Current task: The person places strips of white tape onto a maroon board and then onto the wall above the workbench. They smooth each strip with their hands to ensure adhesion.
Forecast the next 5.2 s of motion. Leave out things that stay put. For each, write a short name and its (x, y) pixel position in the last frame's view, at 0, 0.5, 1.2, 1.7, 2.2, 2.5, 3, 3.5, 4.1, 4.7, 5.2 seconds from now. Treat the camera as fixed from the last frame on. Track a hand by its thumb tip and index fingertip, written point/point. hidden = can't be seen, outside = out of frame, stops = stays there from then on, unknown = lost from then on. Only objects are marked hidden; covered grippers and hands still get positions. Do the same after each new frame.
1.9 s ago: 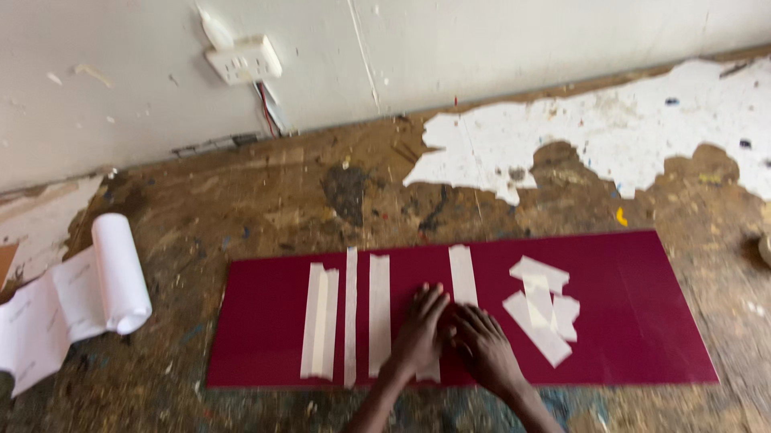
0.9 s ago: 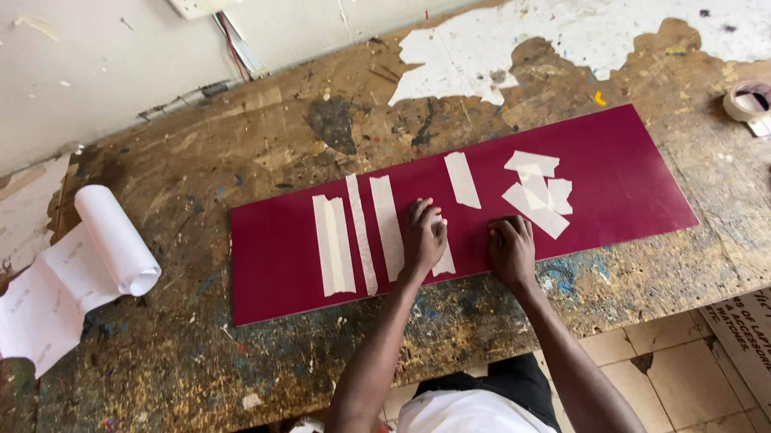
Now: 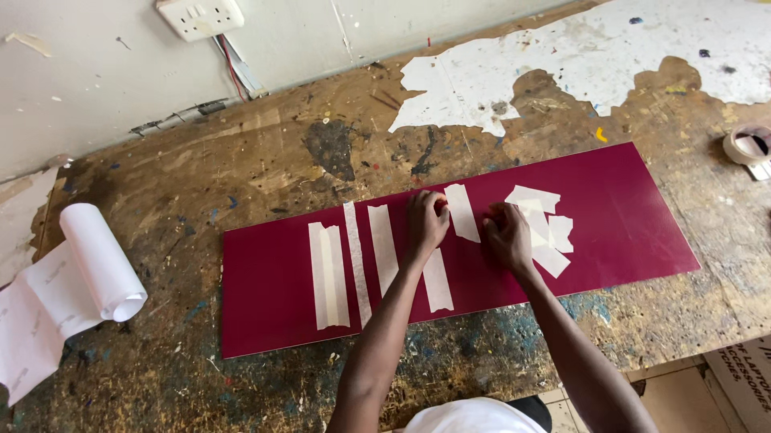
right hand: (484, 223)/(490, 209) (467, 193)/(459, 174) (465, 188)/(452, 174) (464, 187)/(452, 181) (464, 189)/(452, 179) (467, 186)/(468, 172) (464, 186)/(456, 171) (463, 187)/(460, 175) (467, 186)/(467, 175) (461, 186)/(466, 185) (460, 188)/(468, 186)

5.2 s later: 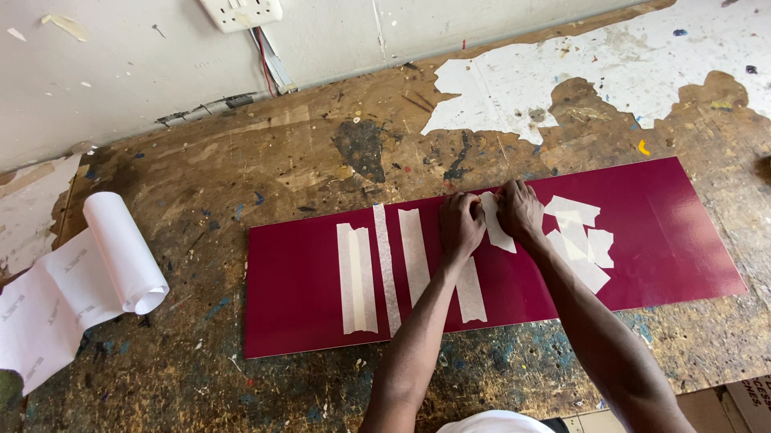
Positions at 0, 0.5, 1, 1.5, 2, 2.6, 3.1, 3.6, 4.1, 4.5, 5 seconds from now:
right hand: (497, 198)/(505, 196) (493, 200)/(495, 195) (496, 202)/(499, 200) (492, 202)/(495, 201) (491, 202)/(491, 196) (500, 204)/(498, 194) (494, 203)/(497, 202) (491, 206)/(495, 205) (493, 213)/(496, 213) (502, 226)/(504, 230) (489, 225)/(500, 203)

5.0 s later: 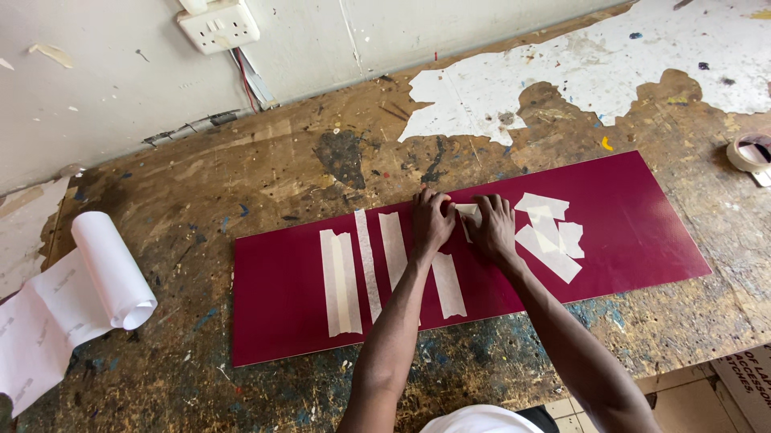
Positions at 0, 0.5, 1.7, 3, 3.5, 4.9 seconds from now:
right hand: (465, 221)/(473, 200) (463, 213)/(465, 194) (478, 218)/(470, 217) (485, 232)/(475, 228) (486, 235)/(476, 232) (486, 243)/(482, 238)

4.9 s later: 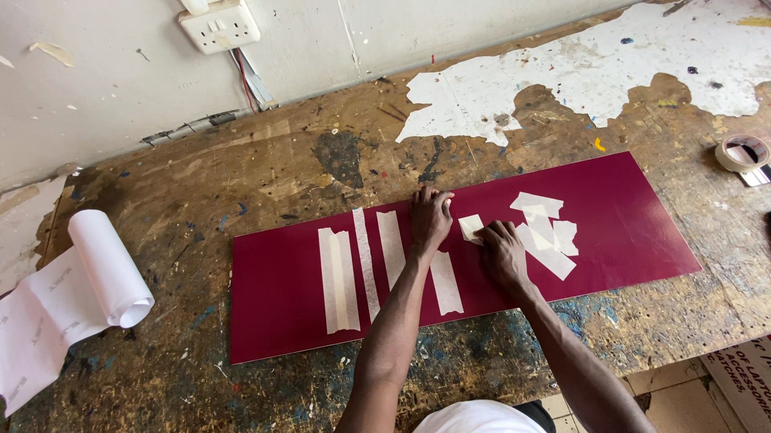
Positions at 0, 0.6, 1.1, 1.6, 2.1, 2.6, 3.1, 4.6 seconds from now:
right hand: (481, 241)/(477, 237) (481, 243)/(479, 241) (483, 246)/(480, 244) (484, 249)/(482, 247) (485, 251)/(482, 248) (486, 255)/(483, 251) (489, 258)/(485, 254) (492, 261)/(486, 259)

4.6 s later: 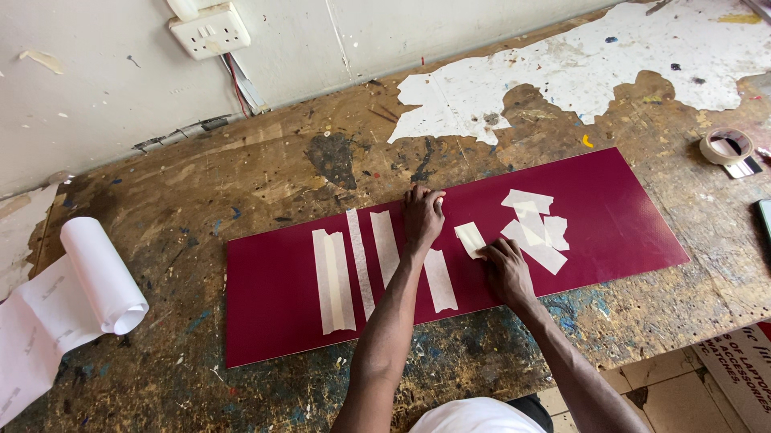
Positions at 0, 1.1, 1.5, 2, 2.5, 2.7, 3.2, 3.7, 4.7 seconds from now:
right hand: (484, 258)/(478, 256) (486, 261)/(479, 257) (487, 262)/(482, 260) (486, 261)/(484, 261) (490, 263)/(485, 263) (491, 266)/(485, 264) (492, 268)/(487, 265) (494, 269)/(489, 267) (501, 272)/(493, 268)

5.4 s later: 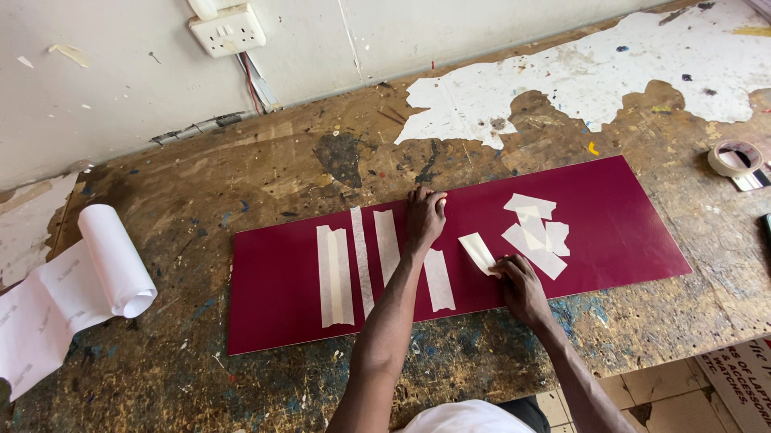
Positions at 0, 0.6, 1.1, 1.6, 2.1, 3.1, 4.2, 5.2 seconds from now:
short strip of white masking tape: (478, 253) (479, 255) (480, 258) (482, 259) (485, 258) (489, 264) (519, 268) (481, 276)
left hand: (443, 202)/(445, 196) (444, 202)/(446, 197) (443, 203)/(445, 197) (442, 203)/(445, 197) (442, 202)/(445, 196) (441, 203)/(444, 197) (498, 261)/(494, 227) (469, 272)/(468, 244)
right hand: (499, 275)/(492, 272) (498, 278)/(493, 273) (499, 280)/(497, 279) (503, 281)/(499, 280) (507, 281)/(500, 279) (511, 283)/(507, 281) (506, 270)/(512, 272) (480, 275)/(485, 279)

